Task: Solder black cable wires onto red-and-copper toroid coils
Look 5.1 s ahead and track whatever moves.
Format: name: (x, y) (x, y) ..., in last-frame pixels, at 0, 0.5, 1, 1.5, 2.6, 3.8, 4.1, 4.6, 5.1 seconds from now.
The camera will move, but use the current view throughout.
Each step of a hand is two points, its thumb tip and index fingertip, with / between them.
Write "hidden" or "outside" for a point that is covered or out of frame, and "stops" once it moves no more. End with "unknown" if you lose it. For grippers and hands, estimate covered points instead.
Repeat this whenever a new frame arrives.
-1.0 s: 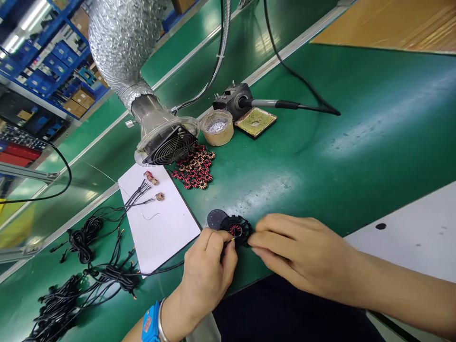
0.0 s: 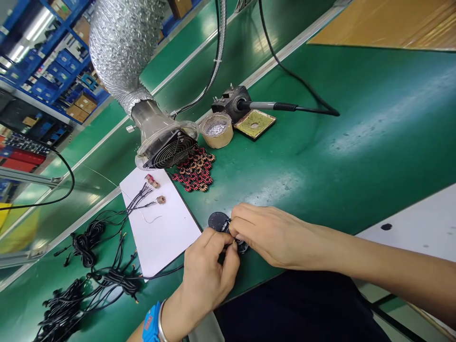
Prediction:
round black finned holder with red coil: (237, 237) (233, 228) stops
right hand: (244, 234)/(241, 243) (243, 237)/(242, 247) (241, 233)/(239, 247) (241, 233)/(239, 248) (242, 234)/(240, 249) (241, 238)/(245, 252) (241, 239)/(245, 253) (247, 230)/(243, 243) (242, 238)/(244, 250)

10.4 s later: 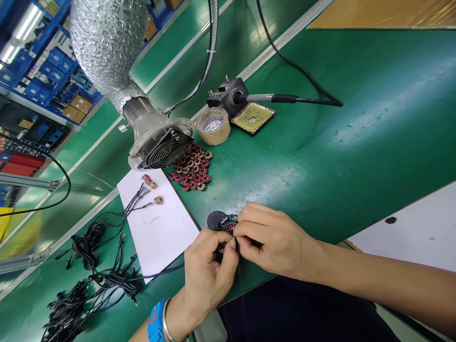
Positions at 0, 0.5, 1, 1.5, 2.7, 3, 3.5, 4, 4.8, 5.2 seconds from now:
left hand: (229, 242)/(235, 246) (230, 241)/(236, 244) (229, 242)/(237, 242) (229, 240)/(236, 237) (229, 240)/(234, 242) (229, 241)/(235, 242) (227, 239)/(232, 239) (227, 240)/(230, 239) (226, 238)/(231, 241) (226, 240)/(232, 242)
right hand: (241, 229)/(240, 245) (241, 232)/(243, 244) (241, 230)/(241, 242) (243, 229)/(241, 244) (241, 231)/(240, 243) (243, 231)/(243, 249) (278, 233)/(283, 246) (267, 236)/(261, 243) (236, 228)/(238, 239) (241, 234)/(237, 240)

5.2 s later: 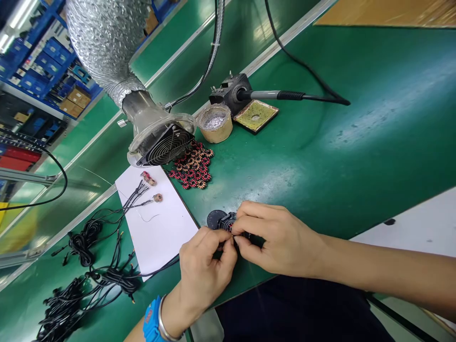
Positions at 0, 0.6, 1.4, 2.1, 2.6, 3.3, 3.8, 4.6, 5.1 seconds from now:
black cable with stripped wire ends: (164, 267) (165, 266) (164, 267) (164, 272) (161, 275) (161, 277) (161, 274) (163, 271) (163, 271)
left hand: (227, 239)/(233, 241) (229, 239)/(235, 240) (228, 240)/(234, 241) (226, 235)/(232, 237) (221, 229)/(224, 235) (221, 228)/(226, 238) (222, 234)/(226, 232) (217, 246)/(226, 246) (224, 250)/(234, 251)
right hand: (242, 233)/(238, 240) (245, 231)/(244, 247) (245, 226)/(242, 239) (246, 227)/(244, 235) (246, 226)/(242, 232) (241, 222)/(236, 230) (244, 233)/(235, 226) (243, 244)/(237, 232) (249, 243)/(236, 220)

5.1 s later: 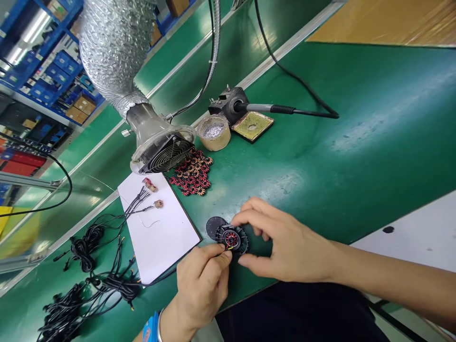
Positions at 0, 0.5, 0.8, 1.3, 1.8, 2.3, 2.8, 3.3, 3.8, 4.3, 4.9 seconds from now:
soldering iron with grey and black handle: (264, 107) (264, 107) (265, 98) (371, 118) (339, 209) (324, 204) (333, 207) (270, 244) (260, 249) (259, 249) (281, 245)
left hand: (223, 257)/(232, 258) (221, 258)/(229, 251) (220, 257)/(228, 254) (215, 256)/(227, 255) (216, 254)/(224, 255) (216, 255)/(225, 256) (216, 261)/(227, 260) (222, 255)/(227, 247) (218, 251)/(225, 242) (217, 245)/(222, 239) (221, 253)/(224, 251)
right hand: (246, 250)/(234, 227) (266, 112)/(273, 94) (242, 106)/(242, 100) (296, 130)/(311, 119) (283, 219)/(280, 223) (275, 212)/(279, 226) (285, 206)/(284, 217) (249, 246)/(243, 237) (240, 261)/(234, 238) (239, 263)/(232, 239) (261, 236)/(240, 225)

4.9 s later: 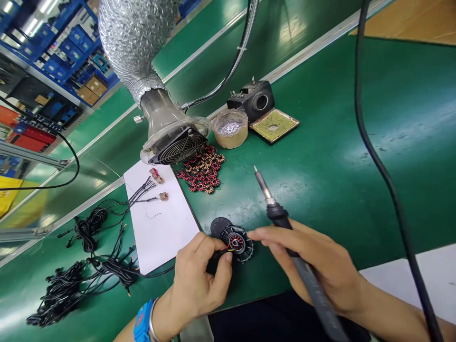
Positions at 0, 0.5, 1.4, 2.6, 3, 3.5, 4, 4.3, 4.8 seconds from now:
soldering iron with grey and black handle: (299, 261) (339, 242) (345, 245) (354, 245) (286, 258) (245, 251) (235, 242) (247, 239) (242, 240)
black cable with stripped wire ends: (160, 273) (160, 274) (158, 273) (156, 276) (149, 288) stops
round black finned holder with red coil: (237, 244) (237, 244) (237, 244) (237, 244) (237, 244) (219, 232) (214, 228) (218, 225) (216, 229)
left hand: (225, 254)/(228, 253) (225, 255)/(230, 252) (224, 256)/(228, 255) (221, 265)/(227, 268) (224, 287)/(223, 291) (214, 250)/(214, 246) (205, 239)/(209, 238) (199, 260)/(200, 250) (213, 242)/(212, 243)
right hand: (270, 245)/(252, 232) (293, 241)/(280, 237) (296, 246)/(284, 245) (303, 244)/(288, 242) (253, 253)/(246, 237) (234, 252)/(208, 242) (221, 242)/(200, 243) (225, 240)/(210, 226) (223, 240)/(209, 243)

